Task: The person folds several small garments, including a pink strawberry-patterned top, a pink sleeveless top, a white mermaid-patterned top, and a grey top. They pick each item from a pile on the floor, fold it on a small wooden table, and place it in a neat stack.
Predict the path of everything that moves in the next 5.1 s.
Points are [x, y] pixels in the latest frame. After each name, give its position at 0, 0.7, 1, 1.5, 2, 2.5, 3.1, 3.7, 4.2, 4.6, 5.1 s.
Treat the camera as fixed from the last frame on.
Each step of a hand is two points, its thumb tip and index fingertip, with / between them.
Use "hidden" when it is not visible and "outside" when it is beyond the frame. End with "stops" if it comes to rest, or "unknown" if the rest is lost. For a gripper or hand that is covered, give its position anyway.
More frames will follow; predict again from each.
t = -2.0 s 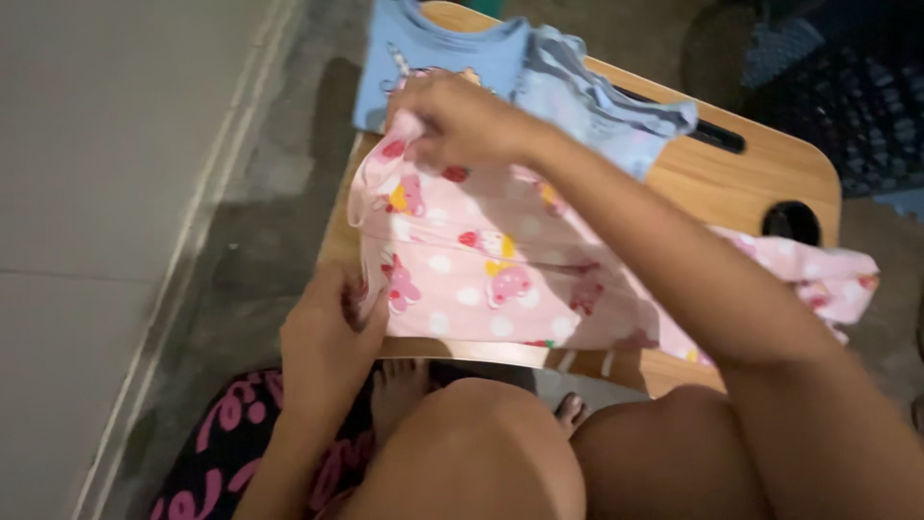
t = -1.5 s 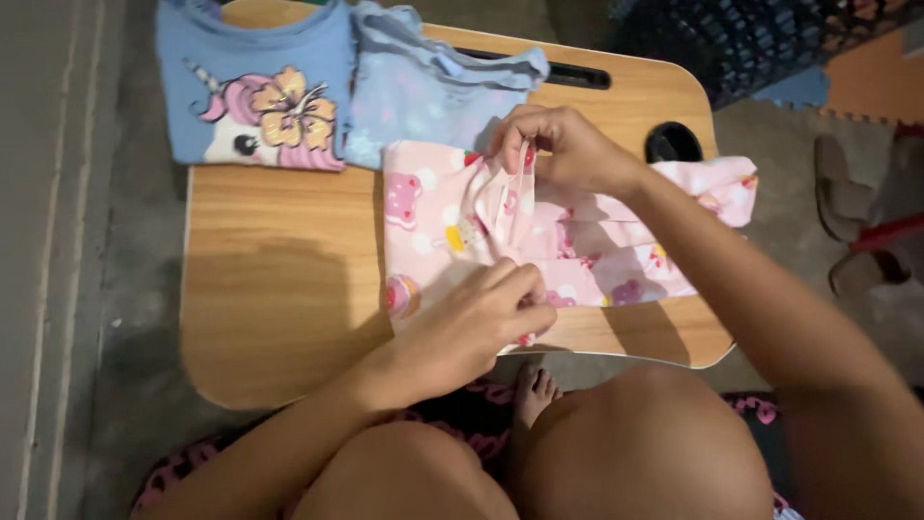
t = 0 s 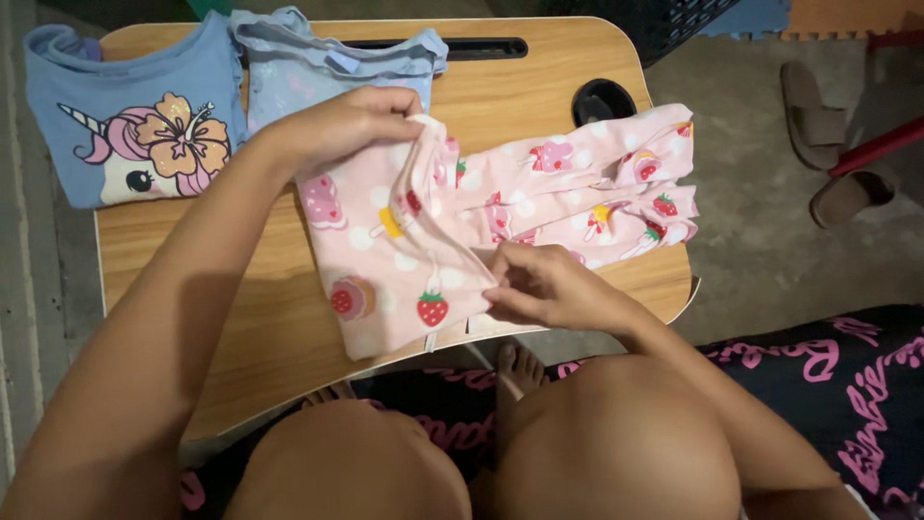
pink strawberry-patterned top: [484, 217] [504, 221] [500, 219] [510, 203] [518, 190] [506, 186] [508, 195] [497, 195] [512, 225] [404, 270] [455, 262]
left hand: [418, 134]/[409, 139] [448, 191]/[436, 158] [465, 179]/[441, 150] [408, 173]/[383, 123] [571, 268]/[592, 246] [590, 254]/[609, 247] [600, 268]/[614, 251] [648, 288]/[666, 256] [460, 225]/[468, 227] [310, 340]/[336, 344] [391, 306]/[382, 274]
right hand: [487, 296]/[503, 295] [514, 291]/[532, 262] [571, 275]/[584, 242] [477, 284]/[470, 262] [717, 116]/[728, 110] [736, 187]/[723, 188] [745, 199]/[711, 206] [698, 150]/[686, 150] [631, 94]/[625, 87] [341, 189]/[331, 185] [533, 251]/[526, 236]

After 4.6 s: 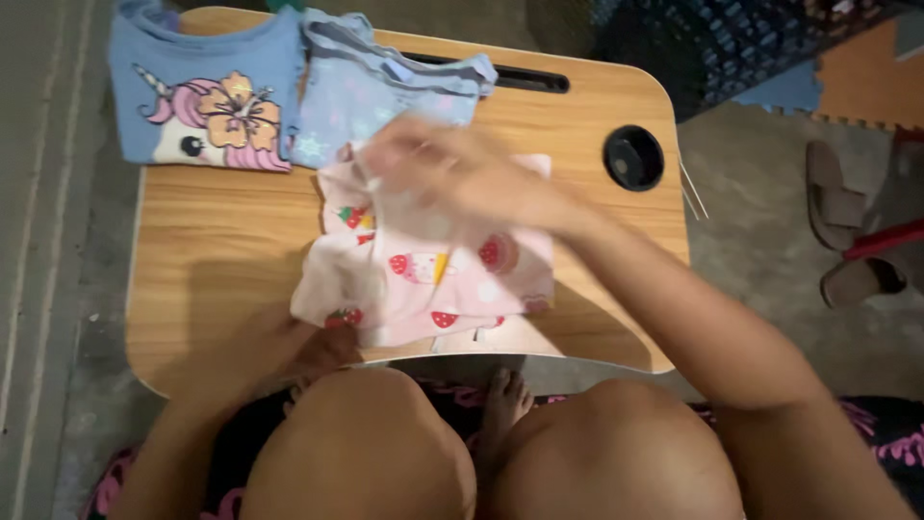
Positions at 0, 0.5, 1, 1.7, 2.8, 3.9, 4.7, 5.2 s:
pink strawberry-patterned top: [430, 260] [478, 262] [561, 202] [558, 204] [554, 214] [547, 208] [554, 213] [544, 205]
left hand: [328, 313]/[350, 322] [411, 293]/[406, 263] [563, 123]/[558, 87] [500, 180]/[484, 183] [520, 113]/[498, 104] [503, 165]/[480, 170] [487, 198]/[467, 235] [477, 249]/[463, 265]
right hand: [391, 171]/[380, 167] [555, 264]/[550, 249] [608, 241]/[601, 242] [650, 170]/[629, 177] [631, 164]/[639, 136] [624, 192]/[626, 204] [656, 225]/[649, 247] [612, 260]/[628, 280]

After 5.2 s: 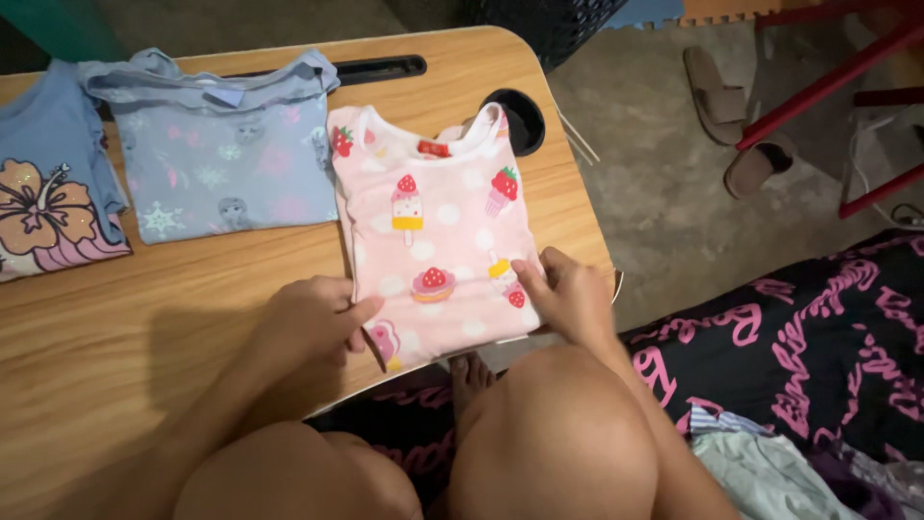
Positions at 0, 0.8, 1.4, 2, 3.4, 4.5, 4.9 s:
pink strawberry-patterned top: [436, 234] [436, 244] [443, 238] [438, 238] [467, 233] [447, 278] [328, 161]
left hand: [376, 303]/[369, 321] [358, 154]/[328, 165] [339, 143]/[320, 153] [390, 283]/[368, 301] [401, 244]/[396, 280] [404, 281]/[396, 248] [230, 137]/[231, 89]
right hand: [523, 269]/[545, 282] [399, 138]/[405, 123] [496, 131]/[511, 139] [524, 237]/[540, 255] [551, 203]/[533, 198] [496, 248]/[492, 241] [431, 150]/[418, 132]

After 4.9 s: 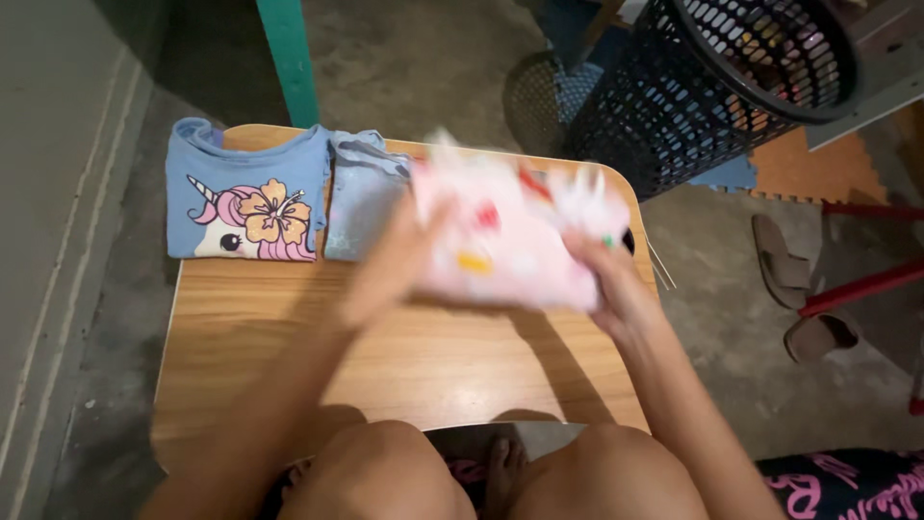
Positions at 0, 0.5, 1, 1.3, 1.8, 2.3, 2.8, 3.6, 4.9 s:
pink strawberry-patterned top: [508, 234] [409, 201] [403, 192] [394, 181] [399, 187] [444, 212] hidden hidden hidden
left hand: [452, 205]/[450, 174] [353, 171]/[348, 168] [437, 238]/[439, 186] [431, 236]/[425, 184] [417, 219]/[406, 168] [603, 307]/[592, 296] outside outside outside
right hand: [572, 242]/[557, 227] [472, 189]/[467, 204] [482, 128]/[491, 129] [442, 165]/[456, 122] [435, 214]/[450, 165] [587, 305]/[596, 276] outside outside outside

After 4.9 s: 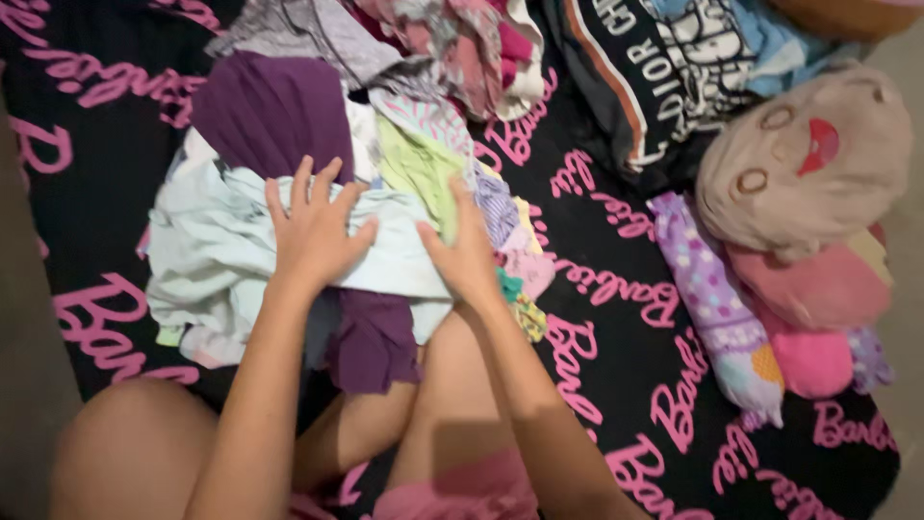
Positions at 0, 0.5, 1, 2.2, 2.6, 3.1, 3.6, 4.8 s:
bright pink top: hidden hidden hidden hidden hidden [247, 442] [247, 442] [362, 458]
pale mint garment: [260, 253] [217, 255] [224, 310] [222, 314] [217, 318] [173, 331] [199, 312] [174, 321]
dark purple garment: [282, 123] [282, 123] [282, 123] [282, 123] [345, 195] [349, 207] stops
lime green garment: [422, 166] [335, 199] [370, 297] [455, 374] stops
pink and mint striped garment: [430, 123] [430, 123] [406, 186] hidden hidden hidden hidden hidden
plain blue garment: [321, 329] [321, 329] [321, 329] [412, 251] [446, 231] [467, 258] [453, 282] [453, 282]
left hand: [371, 223]/[360, 190] [377, 216]/[350, 181] [400, 345]/[416, 309] [186, 317]/[188, 309] [251, 323]/[236, 287] [143, 336]/[98, 311] [100, 360]/[66, 342] [271, 321]/[231, 274]
right hand: [422, 226]/[449, 178] [355, 280]/[345, 235] [401, 241]/[410, 198] [468, 216]/[476, 178] [375, 268]/[349, 251] [337, 285]/[329, 257] [367, 183]/[371, 174] [487, 261]/[448, 246]

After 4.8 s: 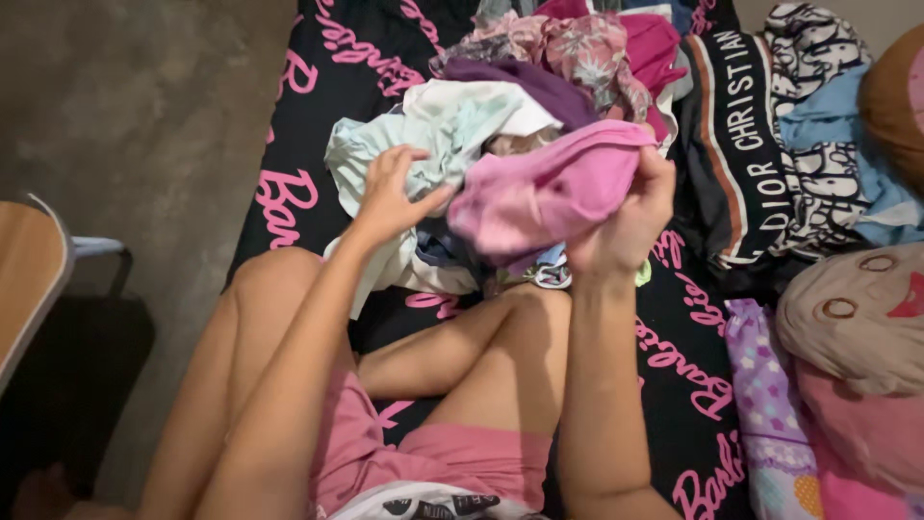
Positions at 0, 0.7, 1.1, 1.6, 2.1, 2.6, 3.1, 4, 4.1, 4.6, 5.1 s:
bright pink top: [549, 191] [86, 369] outside outside outside outside outside outside outside outside outside
pale mint garment: [419, 144] [363, 335] [363, 335] hidden hidden hidden hidden hidden hidden hidden hidden
left hand: [447, 196]/[432, 159] outside outside outside unknown
right hand: [644, 152]/[622, 132] outside outside outside unknown

